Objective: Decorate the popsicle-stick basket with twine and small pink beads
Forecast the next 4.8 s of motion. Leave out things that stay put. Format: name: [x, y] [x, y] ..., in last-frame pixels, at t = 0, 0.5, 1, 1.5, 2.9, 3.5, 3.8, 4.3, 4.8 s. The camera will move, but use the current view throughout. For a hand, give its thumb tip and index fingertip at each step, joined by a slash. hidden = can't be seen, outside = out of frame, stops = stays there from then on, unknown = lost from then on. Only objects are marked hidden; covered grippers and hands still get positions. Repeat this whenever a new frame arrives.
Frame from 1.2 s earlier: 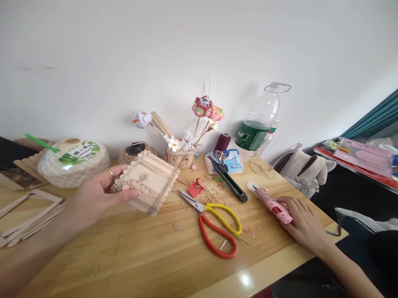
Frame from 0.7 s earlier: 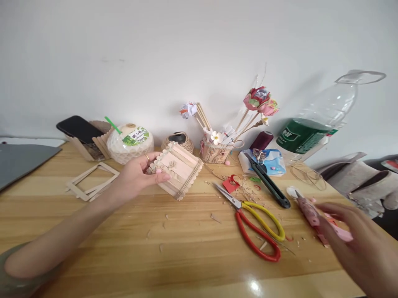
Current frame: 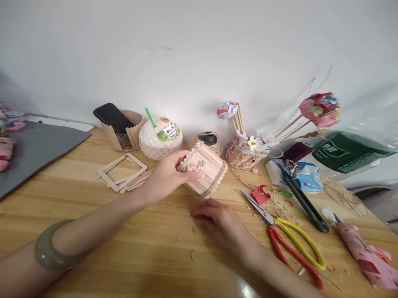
popsicle-stick basket: [204, 170] [204, 168] [218, 205] [219, 207] [220, 202] [224, 202] stops
small piece of twine: [216, 230] [195, 227] [227, 202] [221, 203] [216, 204] [218, 204] stops
left hand: [203, 173]/[200, 163] [199, 174]/[199, 162] [217, 207]/[223, 183] [221, 212]/[224, 185] [222, 208]/[222, 179] [228, 213]/[230, 181] [226, 213]/[227, 182] [225, 208]/[227, 182] [226, 209]/[227, 179]
right hand: [199, 220]/[190, 219] [203, 222]/[201, 227] [241, 201]/[235, 205] [244, 210]/[226, 207] [234, 210]/[235, 211] [230, 212]/[229, 209] [228, 211]/[230, 208] [236, 210]/[234, 207] [232, 217]/[228, 209]

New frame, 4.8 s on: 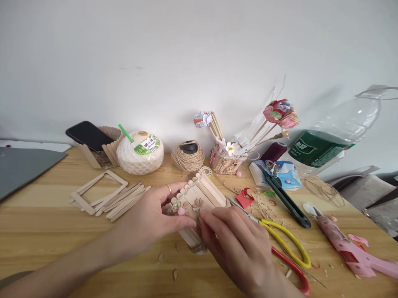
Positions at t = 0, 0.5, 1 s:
right hand: [205, 226]/[200, 218] [209, 218]/[203, 215] [205, 222]/[202, 220]

